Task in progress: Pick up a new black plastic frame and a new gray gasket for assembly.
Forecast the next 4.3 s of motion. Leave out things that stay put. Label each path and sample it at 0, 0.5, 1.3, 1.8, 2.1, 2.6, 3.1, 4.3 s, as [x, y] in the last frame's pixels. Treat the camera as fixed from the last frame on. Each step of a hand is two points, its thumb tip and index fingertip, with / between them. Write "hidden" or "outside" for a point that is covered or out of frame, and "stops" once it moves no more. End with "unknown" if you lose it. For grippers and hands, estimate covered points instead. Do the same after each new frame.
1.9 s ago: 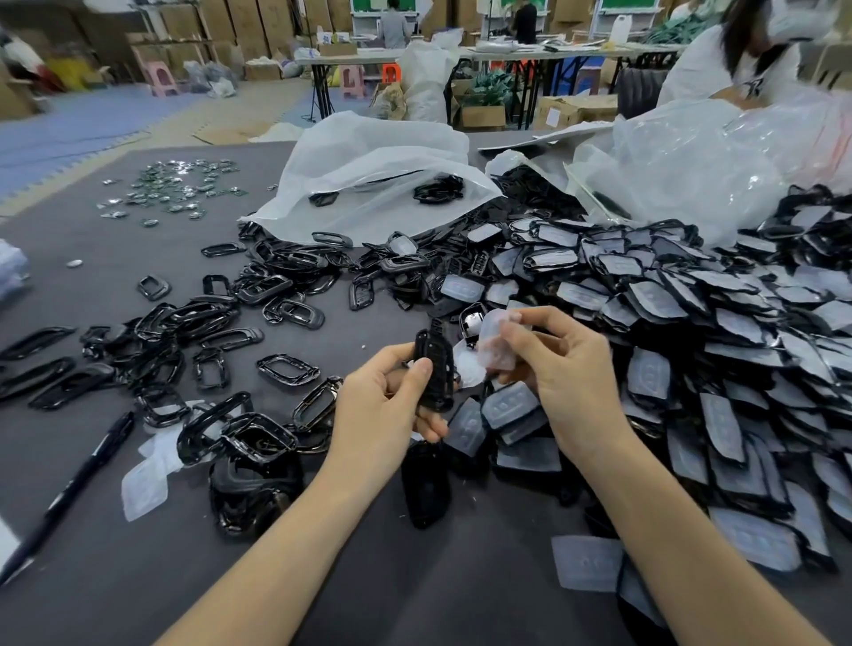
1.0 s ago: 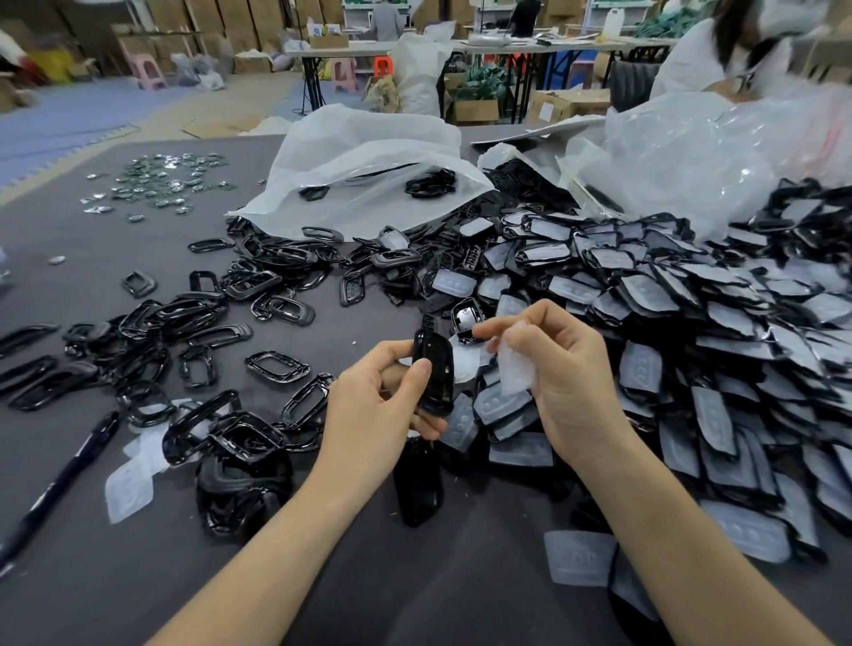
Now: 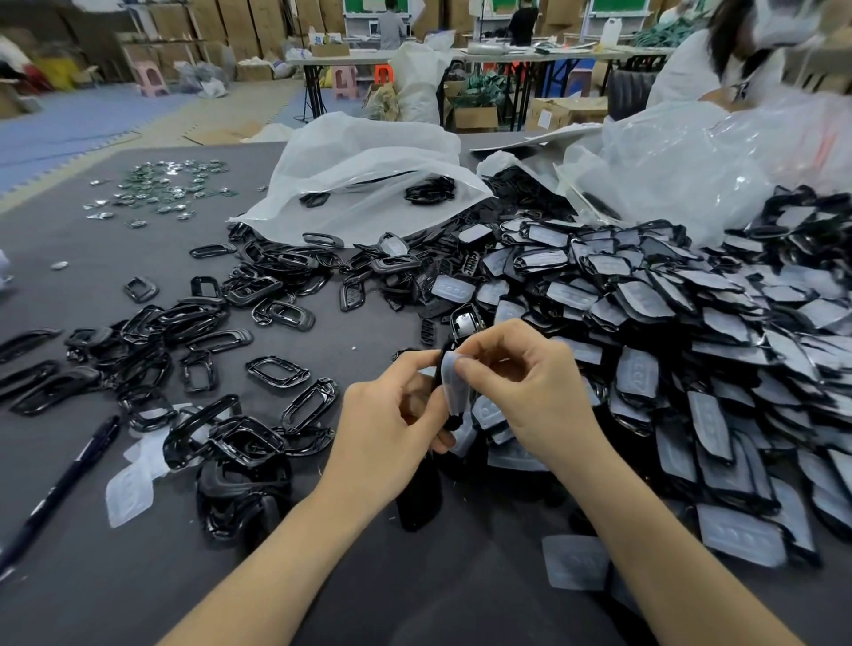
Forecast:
black key fob shell: [451, 388] [461, 384] [466, 388] [468, 379] [465, 378] [459, 378] [455, 379] [438, 380]
translucent gray gasket: [455, 382] [465, 383] [467, 384] [468, 376] [465, 375] [459, 375] [455, 376] [436, 378]
left hand: [451, 386]/[456, 365] [452, 388]/[468, 361] [456, 392]/[463, 345] [471, 395]/[468, 337] [474, 407]/[464, 333] [468, 391]/[464, 322] [449, 377]/[458, 331] [422, 367]/[421, 373]
right hand: [452, 362]/[458, 359] [459, 365]/[482, 355] [462, 365]/[466, 359] [469, 343]/[456, 363] [471, 341]/[463, 366] [460, 346]/[455, 369] [456, 351]/[452, 376] [441, 384]/[437, 390]

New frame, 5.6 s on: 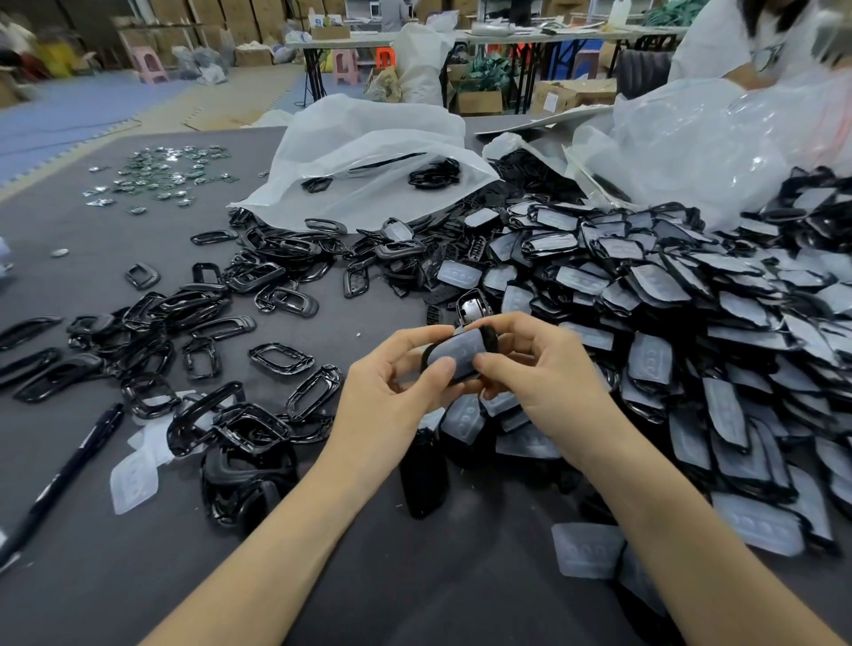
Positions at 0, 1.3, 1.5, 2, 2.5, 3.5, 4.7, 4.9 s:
black key fob shell: [459, 354] [458, 346] [457, 348] [440, 373] [452, 385] [467, 364] [456, 362] [449, 367]
translucent gray gasket: [458, 354] [456, 345] [456, 347] [440, 371] [452, 385] [465, 364] [455, 362] [448, 367]
left hand: [451, 359]/[458, 334] [430, 341]/[431, 316] [432, 345]/[428, 309] [429, 349]/[444, 331] [441, 350]/[459, 333] [471, 385]/[480, 339] [472, 378]/[460, 319] [465, 379]/[466, 329]
right hand: [472, 358]/[462, 337] [463, 343]/[471, 353] [457, 350]/[467, 358] [439, 376]/[455, 384] [443, 361]/[454, 342] [476, 341]/[469, 342] [471, 348]/[469, 335] [463, 354]/[463, 340]

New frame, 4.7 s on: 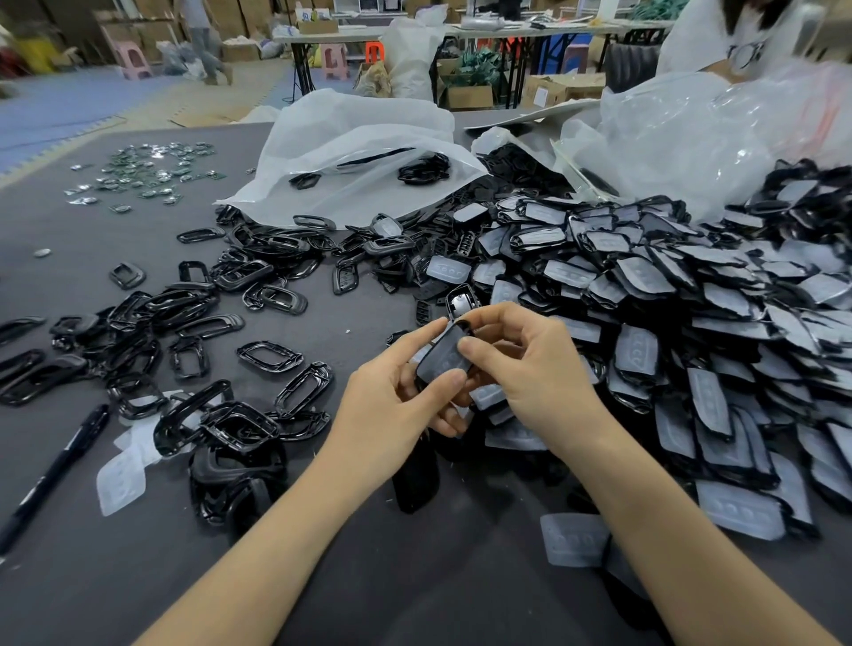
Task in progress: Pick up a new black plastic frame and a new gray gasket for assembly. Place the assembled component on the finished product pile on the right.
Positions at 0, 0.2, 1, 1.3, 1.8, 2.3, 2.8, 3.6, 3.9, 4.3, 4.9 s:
black key fob shell: [445, 357] [438, 362] [444, 365] [492, 324] [642, 239] hidden hidden hidden hidden hidden hidden
translucent gray gasket: [443, 357] [437, 362] [444, 364] [491, 323] [643, 238] hidden hidden hidden hidden hidden hidden
black plastic frame: [270, 357] [270, 357] [270, 357] [270, 357] [270, 357] [307, 343] [354, 325] [439, 329] [431, 330] stops
black key fob button insert: [423, 313] [423, 313] [423, 313] [423, 313] [423, 313] [423, 313] [422, 284] [497, 336] [480, 340] [476, 339] [513, 326]
left hand: [461, 372]/[448, 314] [454, 374]/[454, 324] [431, 350]/[453, 382] [375, 310]/[415, 346] [350, 363]/[355, 325] [347, 361]/[353, 332] [367, 326]/[380, 311] [412, 343]/[418, 335] [407, 340]/[410, 328] [407, 341]/[404, 305] [411, 335]/[410, 307]
right hand: [459, 343]/[457, 330] [452, 349]/[451, 335] [454, 339]/[454, 334] [511, 303]/[515, 293] [672, 228]/[661, 226] [442, 259]/[431, 270] [443, 286]/[419, 273] [493, 334]/[492, 329] [486, 336]/[479, 331] [486, 346]/[475, 313] [516, 323]/[525, 320]

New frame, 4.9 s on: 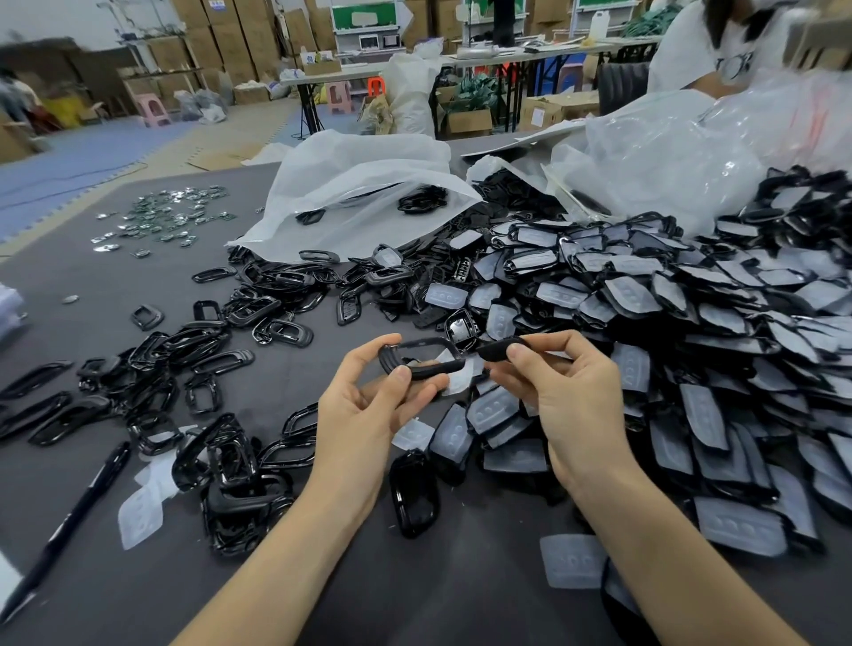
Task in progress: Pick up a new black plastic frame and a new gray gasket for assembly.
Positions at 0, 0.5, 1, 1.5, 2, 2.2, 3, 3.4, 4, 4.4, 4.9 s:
black plastic frame: [421, 358] [440, 374] [447, 373] [448, 375] [438, 370] [436, 379] [325, 351] [333, 352] [386, 372] stops
black key fob button insert: [503, 350] [454, 366] [451, 370] [453, 372] [440, 368] [438, 377] [332, 349] [340, 350] [395, 369] [397, 369] [401, 365]
translucent gray gasket: [414, 434] [414, 434] [414, 434] [414, 434] [414, 434] [414, 434] [401, 430] [397, 406] [466, 361] [470, 357] [426, 378]
left hand: [407, 364]/[405, 337] [427, 379]/[432, 349] [433, 382]/[434, 350] [437, 383]/[438, 350] [426, 377]/[437, 367] [401, 376]/[442, 355] [327, 351]/[333, 322] [337, 352]/[349, 327] [388, 369]/[405, 345] [391, 372]/[407, 346] [404, 370]/[411, 336]
right hand: [507, 347]/[516, 344] [480, 357]/[482, 367] [462, 379]/[472, 357] [468, 377]/[475, 363] [454, 388]/[457, 371] [455, 393]/[451, 383] [402, 422]/[412, 415] [398, 399]/[389, 389] [455, 352]/[444, 347] [460, 337]/[454, 337] [431, 367]/[438, 356]

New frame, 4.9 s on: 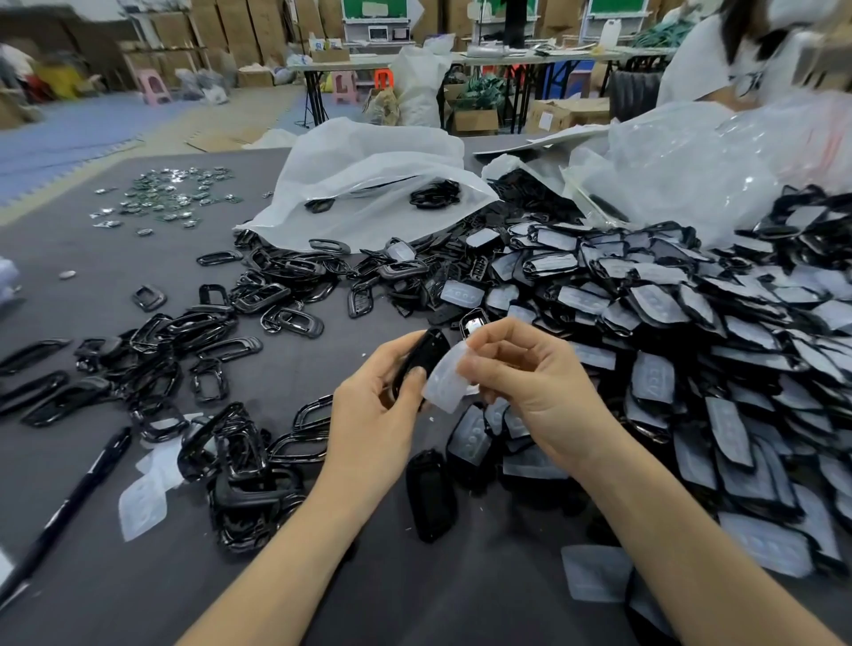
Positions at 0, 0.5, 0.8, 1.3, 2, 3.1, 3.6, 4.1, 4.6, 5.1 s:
black plastic frame: [421, 365] [431, 372] [436, 377] [445, 381] [457, 387] [459, 376] [477, 378] [446, 361] [457, 369] [455, 369]
black key fob button insert: [423, 362] [434, 368] [439, 373] [448, 378] [458, 385] [459, 376] [477, 378] [447, 361] [457, 369] [455, 369]
translucent gray gasket: [450, 377] [446, 380] [452, 383] [456, 388] [460, 387] [457, 374] [479, 375] hidden hidden hidden
left hand: [424, 367]/[435, 333] [451, 369]/[455, 334] [448, 377]/[455, 339] [468, 375]/[476, 347] [454, 381]/[468, 353] [454, 380]/[465, 352] [485, 405]/[492, 341] [438, 362]/[454, 344] [429, 362]/[459, 353] [430, 365]/[455, 347]
right hand: [460, 366]/[467, 355] [453, 360]/[458, 360] [453, 361]/[464, 359] [463, 367]/[476, 353] [465, 366]/[472, 351] [471, 353]/[471, 345] [485, 353]/[479, 347] [474, 345]/[470, 351] stops

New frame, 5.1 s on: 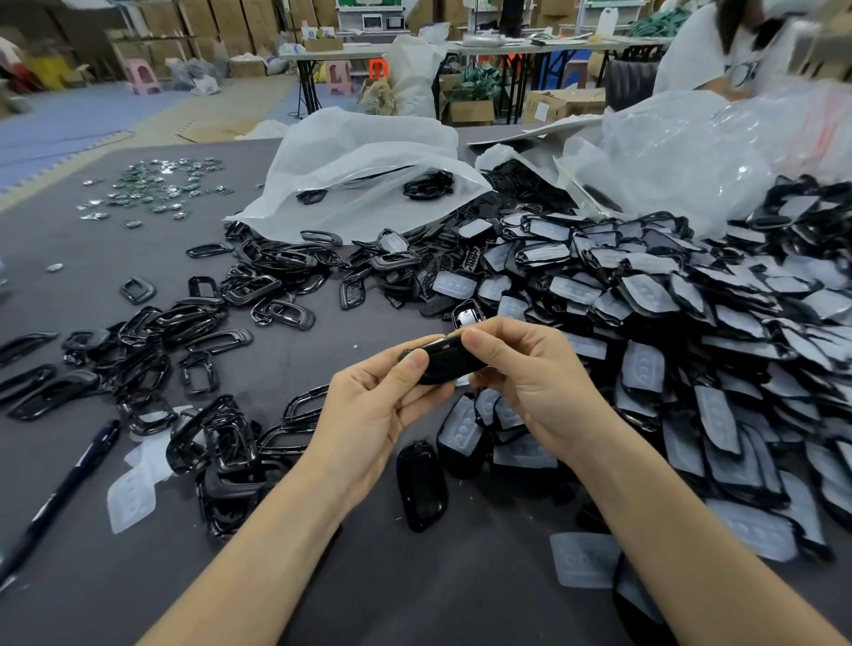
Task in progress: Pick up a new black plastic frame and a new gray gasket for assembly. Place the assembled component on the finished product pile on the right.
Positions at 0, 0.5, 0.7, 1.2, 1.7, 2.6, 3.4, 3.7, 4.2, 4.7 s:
black plastic frame: [289, 314] [289, 314] [289, 314] [289, 314] [289, 314] [289, 314] [289, 314] [289, 314] [342, 342] [417, 381]
left hand: [420, 355]/[445, 338] [423, 355]/[454, 339] [419, 353]/[452, 339] [420, 353]/[453, 337] [405, 345]/[434, 330] [386, 359]/[386, 306] [382, 379]/[406, 359] [290, 357]/[270, 309] [301, 326]/[308, 307] [414, 369]/[444, 350]
right hand: [466, 338]/[450, 347] [464, 341]/[475, 358] [465, 341]/[470, 355] [463, 335]/[481, 355] [458, 358]/[466, 352] [600, 214]/[604, 211] [475, 311]/[472, 309] [414, 385]/[411, 384] [463, 356]/[456, 356] [583, 444]/[593, 450]

